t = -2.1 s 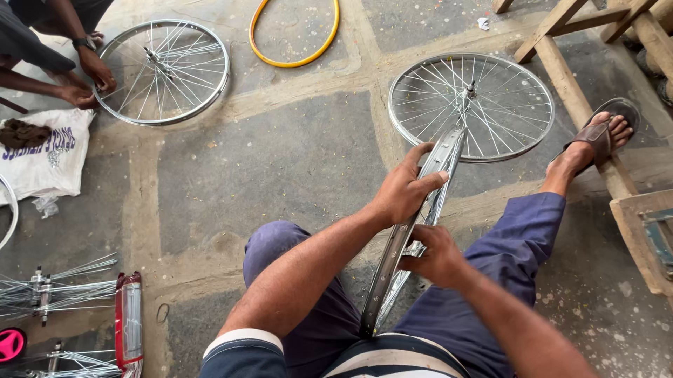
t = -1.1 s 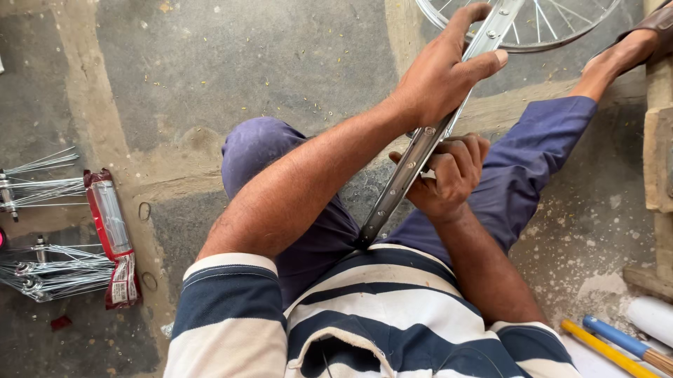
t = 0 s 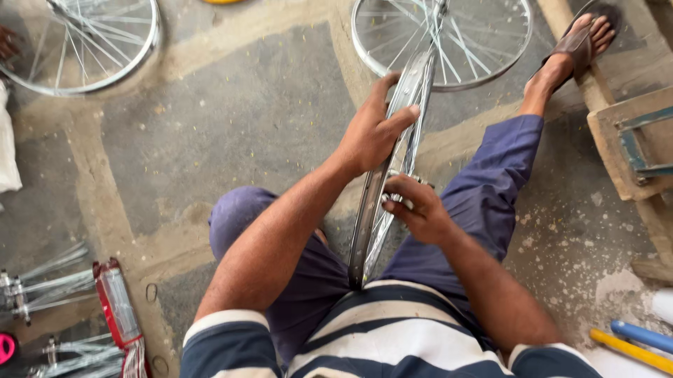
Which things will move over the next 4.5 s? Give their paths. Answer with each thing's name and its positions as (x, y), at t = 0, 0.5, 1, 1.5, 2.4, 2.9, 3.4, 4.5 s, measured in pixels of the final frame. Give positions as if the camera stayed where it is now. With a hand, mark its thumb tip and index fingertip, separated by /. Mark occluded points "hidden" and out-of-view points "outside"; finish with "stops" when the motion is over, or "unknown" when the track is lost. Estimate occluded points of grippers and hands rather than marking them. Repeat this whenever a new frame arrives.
small metal spoke wrench: (395, 198) (393, 203) (399, 219) hidden hidden (401, 192) hidden (396, 201)
left hand: (416, 106)/(396, 70) (432, 101)/(416, 60) (418, 113)/(407, 62) stops
right hand: (384, 203)/(380, 188) (362, 196)/(393, 192) (387, 217)/(389, 201) (394, 186)/(394, 187) (388, 203)/(385, 186) (380, 189)/(390, 173) (373, 195)/(378, 180) (363, 193)/(379, 170)

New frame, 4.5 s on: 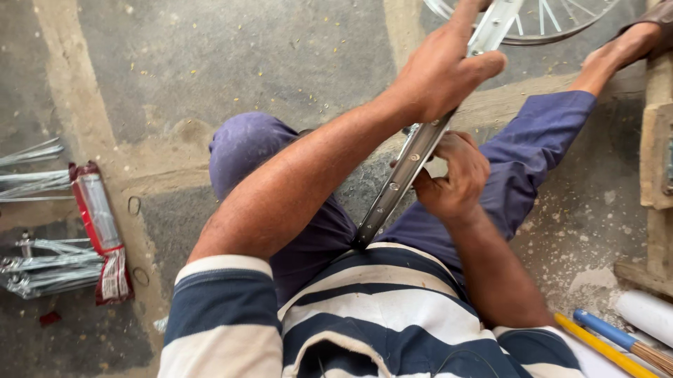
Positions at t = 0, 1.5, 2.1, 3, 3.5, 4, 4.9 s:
left hand: (490, 61)/outside (509, 51)/(492, 21) (504, 56)/(487, 16) (496, 75)/(502, 39) (501, 44)/(483, 48) (499, 44)/(483, 13) (505, 55)/(493, 5)
right hand: (397, 151)/(423, 127) (443, 173)/(420, 146) (393, 150)/(402, 141) (437, 151)/(420, 143) (428, 156)/(426, 145) (407, 158)/(426, 135) (429, 185)/(419, 145)

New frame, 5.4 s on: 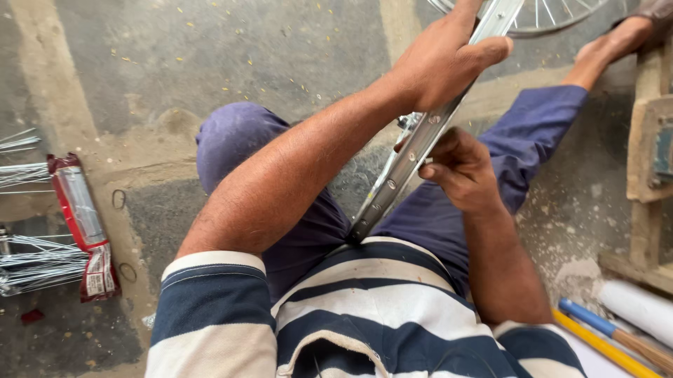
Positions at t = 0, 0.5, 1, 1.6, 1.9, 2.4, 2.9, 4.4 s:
left hand: (504, 44)/outside (507, 49)/outside (499, 53)/outside (495, 55)/outside (496, 54)/outside (502, 57)/outside (507, 56)/outside (502, 47)/outside
right hand: (417, 172)/(430, 151) (407, 163)/(414, 132) (428, 169)/(417, 135) (389, 146)/(397, 133) (413, 168)/(408, 136) (443, 171)/(427, 135) (400, 173)/(392, 150) (397, 153)/(428, 135)

